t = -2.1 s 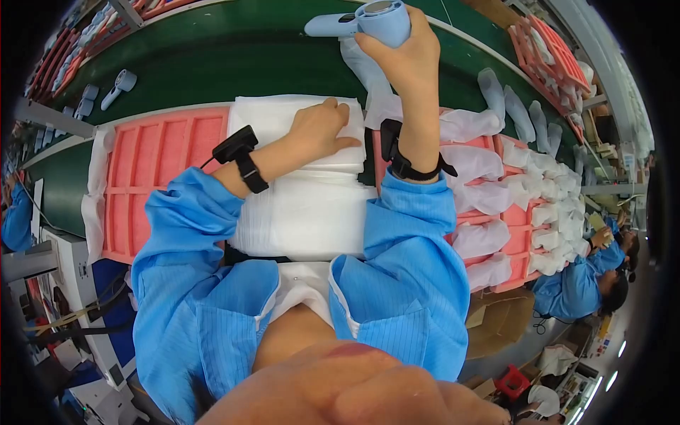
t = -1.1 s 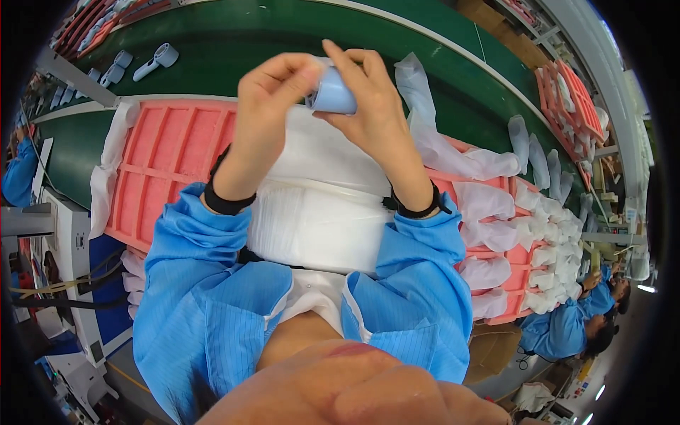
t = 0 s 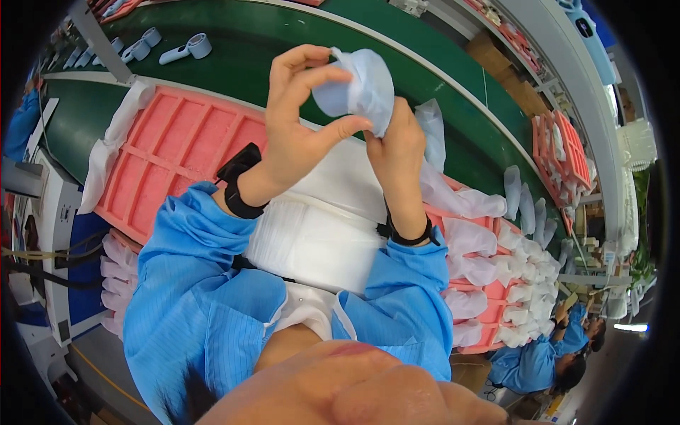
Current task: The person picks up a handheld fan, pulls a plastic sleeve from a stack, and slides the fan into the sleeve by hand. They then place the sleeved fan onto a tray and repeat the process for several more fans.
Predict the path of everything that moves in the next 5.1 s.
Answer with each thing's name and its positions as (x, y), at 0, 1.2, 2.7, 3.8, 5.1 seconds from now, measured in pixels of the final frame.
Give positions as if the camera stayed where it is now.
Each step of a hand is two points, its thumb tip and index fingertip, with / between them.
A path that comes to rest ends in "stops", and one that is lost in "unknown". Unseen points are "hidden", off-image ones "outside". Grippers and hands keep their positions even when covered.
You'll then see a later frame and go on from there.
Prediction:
light blue handheld fan: (359, 90) (431, 135) stops
light blue handheld fan: (188, 49) (204, 59) (427, 126) (400, 101) (361, 76)
translucent white plastic sleeve: (361, 88) (431, 135) stops
translucent white plastic sleeve: hidden hidden (336, 132) (396, 98) (369, 79)
left hand: (368, 121)/(348, 87) (222, 66)/(211, 44) (352, 98)/(352, 103) (372, 139)/(390, 107) (333, 44)/(319, 39)
right hand: (374, 122)/(385, 97) (384, 114)/(403, 86) (419, 152)/(430, 105) (383, 115)/(415, 80) (373, 117)/(370, 110)

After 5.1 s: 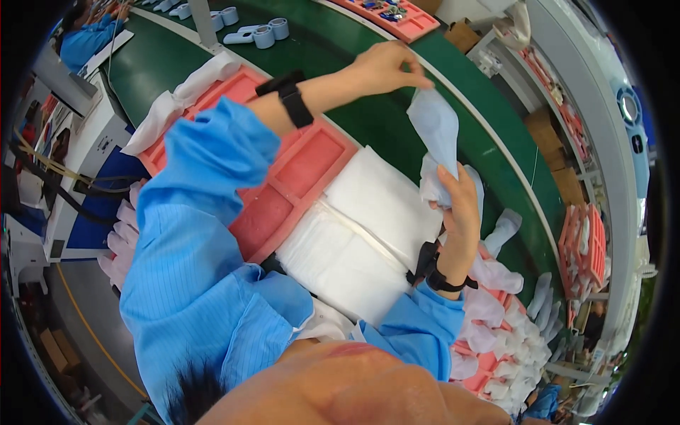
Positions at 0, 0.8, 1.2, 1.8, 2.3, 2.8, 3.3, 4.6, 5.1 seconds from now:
light blue handheld fan: (438, 127) (506, 231) stops
light blue handheld fan: (253, 37) (373, 106) (522, 203) (526, 226) (492, 209) (485, 205) (490, 194) (455, 141) (497, 202)
light blue handheld fan: (273, 29) (273, 29) (273, 29) (273, 29) (273, 29) (273, 29) (273, 29) (273, 29) (363, 83)
translucent white plastic sleeve: (438, 130) (506, 231) stops
translucent white plastic sleeve: hidden hidden hidden (429, 219) (456, 185) (470, 180) (478, 178) (454, 143) (497, 202)
left hand: (421, 88)/(409, 79) (374, 109)/(370, 93) (450, 218)/(454, 187) (428, 204)/(424, 194) (437, 147)/(436, 146) (438, 145)/(437, 138) (437, 195)/(459, 185) (416, 82)/(403, 71) (359, 90)/(362, 67)
right hand: (436, 170)/(433, 161) (418, 170)/(440, 147) (489, 180)/(521, 176) (508, 231)/(532, 213) (455, 211)/(481, 180) (428, 185)/(463, 156) (436, 170)/(481, 141) (446, 170)/(451, 158) (435, 169)/(465, 147)

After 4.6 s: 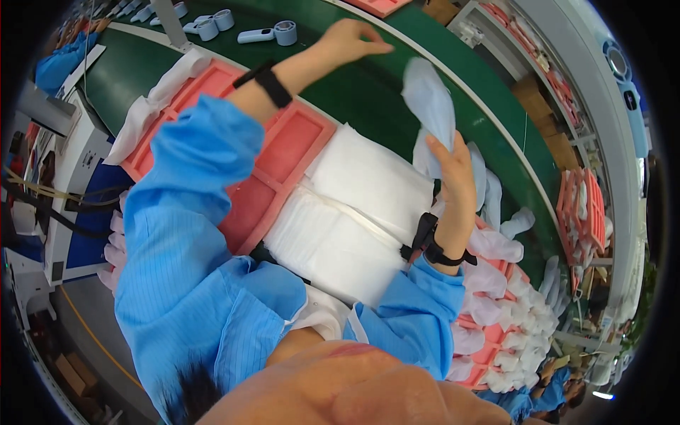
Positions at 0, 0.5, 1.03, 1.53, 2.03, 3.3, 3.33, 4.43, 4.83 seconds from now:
light blue handheld fan: (431, 106) (486, 168) stops
light blue handheld fan: (271, 34) (332, 61) (517, 173) (523, 197) (456, 153) (410, 117) (413, 118) (481, 164) (481, 164)
light blue handheld fan: (202, 29) (202, 29) (202, 29) (202, 29) (202, 29) (202, 29) (202, 29) (235, 34) (319, 73)
translucent white plastic sleeve: (430, 108) (486, 168) stops
translucent white plastic sleeve: hidden hidden hidden (390, 192) (402, 130) (407, 108) (413, 115) (481, 164) (481, 164)
left hand: (387, 53)/(373, 44) (332, 69)/(333, 47) (421, 179)/(430, 161) (408, 196)/(403, 185) (412, 115)/(412, 119) (410, 150)/(430, 105) (410, 152)/(430, 105) (269, 40)/(250, 17) (327, 76)/(319, 61)
right hand: (428, 139)/(433, 126) (417, 139)/(446, 114) (484, 152)/(518, 137) (504, 192)/(526, 171) (429, 167)/(454, 125) (402, 156)/(433, 114) (399, 157)/(427, 116) (438, 145)/(453, 132) (411, 139)/(437, 113)

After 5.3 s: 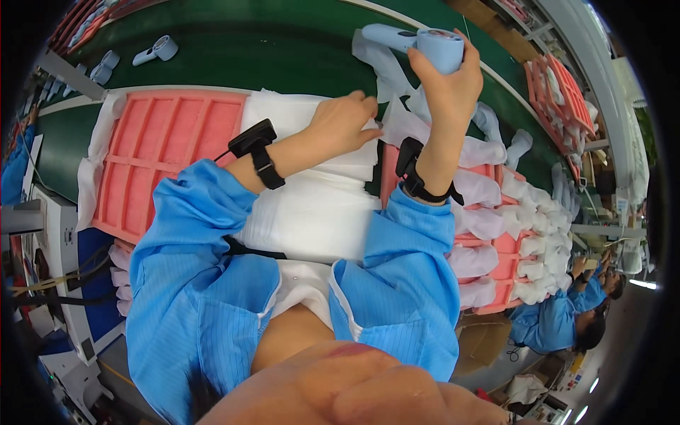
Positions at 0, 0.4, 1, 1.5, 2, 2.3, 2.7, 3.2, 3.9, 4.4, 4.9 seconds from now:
light blue handheld fan: (423, 46) (442, 67) (300, 73) (325, 42) (268, 39) (259, 39) (314, 48) (390, 64) stops
light blue handheld fan: (157, 51) (157, 51) (157, 51) (157, 51) (157, 51) (157, 51) (157, 51) (255, 50) (401, 45) (417, 82) (307, 67)
translucent white plastic sleeve: hidden (344, 133) (215, 26) (299, 35) (242, 31) (252, 38) (312, 53) (390, 64) stops
translucent white plastic sleeve: hidden hidden hidden hidden hidden hidden hidden hidden (317, 127) (317, 122) (292, 38)
left hand: (377, 126)/(371, 106) (361, 126)/(353, 121) (276, 35)/(286, 35) (328, 87)/(334, 62) (304, 74)/(295, 30) (319, 71)/(303, 54) (265, 19)/(251, 12) (272, 53)/(265, 36) (359, 135)/(352, 125) (334, 91)/(331, 95) (286, 51)/(294, 42)
right hand: (408, 50)/(450, 36) (437, 73)/(470, 55) (310, 100)/(315, 45) (335, 67)/(362, 24) (309, 94)/(318, 48) (324, 84)/(335, 53) (338, 86)/(342, 70) (328, 79)/(346, 44) (407, 67)/(408, 39) (425, 105)/(429, 62) (318, 89)/(324, 31)

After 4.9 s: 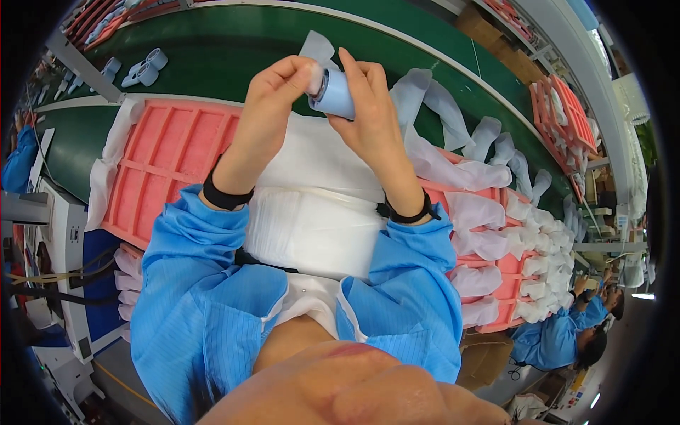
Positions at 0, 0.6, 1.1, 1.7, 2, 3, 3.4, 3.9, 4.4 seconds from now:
light blue handheld fan: (334, 92) (355, 76) (326, 73) (309, 82) (375, 68) (435, 105) stops
light blue handheld fan: (141, 75) (141, 75) (141, 75) (141, 75) (141, 75) (430, 75) (456, 103) (360, 101) (350, 84)
translucent white plastic sleeve: (317, 62) (350, 74) (335, 75) (311, 89) (376, 71) (435, 105) stops
translucent white plastic sleeve: hidden hidden hidden hidden hidden hidden (363, 154) (303, 94) (287, 66)
left hand: (309, 73)/(317, 65) (333, 109)/(352, 79) (325, 104)/(318, 62) (305, 47)/(294, 44) (216, 35)/(198, 28) (379, 156)/(374, 140) (365, 149)/(359, 145) (321, 82)/(320, 81) (302, 76)/(298, 73)
right hand: (336, 111)/(345, 55) (344, 94)/(376, 60) (326, 117)/(336, 85) (332, 112)/(341, 91) (378, 93)/(391, 77) (410, 80)/(437, 67) (452, 108)/(456, 86) (376, 134)/(371, 88) (380, 120)/(391, 79)

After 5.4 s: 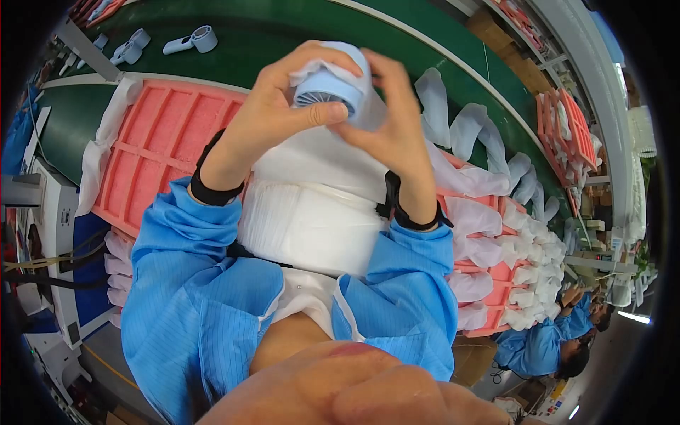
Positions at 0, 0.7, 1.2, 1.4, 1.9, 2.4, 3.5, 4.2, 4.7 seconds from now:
light blue handheld fan: (331, 83) (364, 63) (393, 65) (431, 84) stops
light blue handheld fan: (193, 41) (193, 41) (202, 42) (241, 52) (439, 82) (480, 131) (373, 78) (343, 71) (342, 68)
translucent white plastic sleeve: (336, 76) (335, 57) (393, 65) (431, 84) stops
translucent white plastic sleeve: hidden hidden hidden hidden hidden (349, 153) (362, 74) (345, 71) (345, 68)
left hand: (344, 118)/(351, 68) (345, 86)/(330, 69) (231, 45)/(212, 22) (260, 51)/(248, 33) (382, 148)/(382, 134) (369, 145)/(363, 142) (340, 106)/(362, 75) (349, 96)/(336, 66) (343, 88)/(324, 66)
right hand: (345, 112)/(363, 61) (354, 101)/(366, 78) (383, 91)/(404, 68) (363, 89)/(387, 59) (412, 85)/(442, 68) (467, 139)/(478, 106) (347, 94)/(379, 55) (357, 98)/(365, 76) (346, 103)/(359, 78)

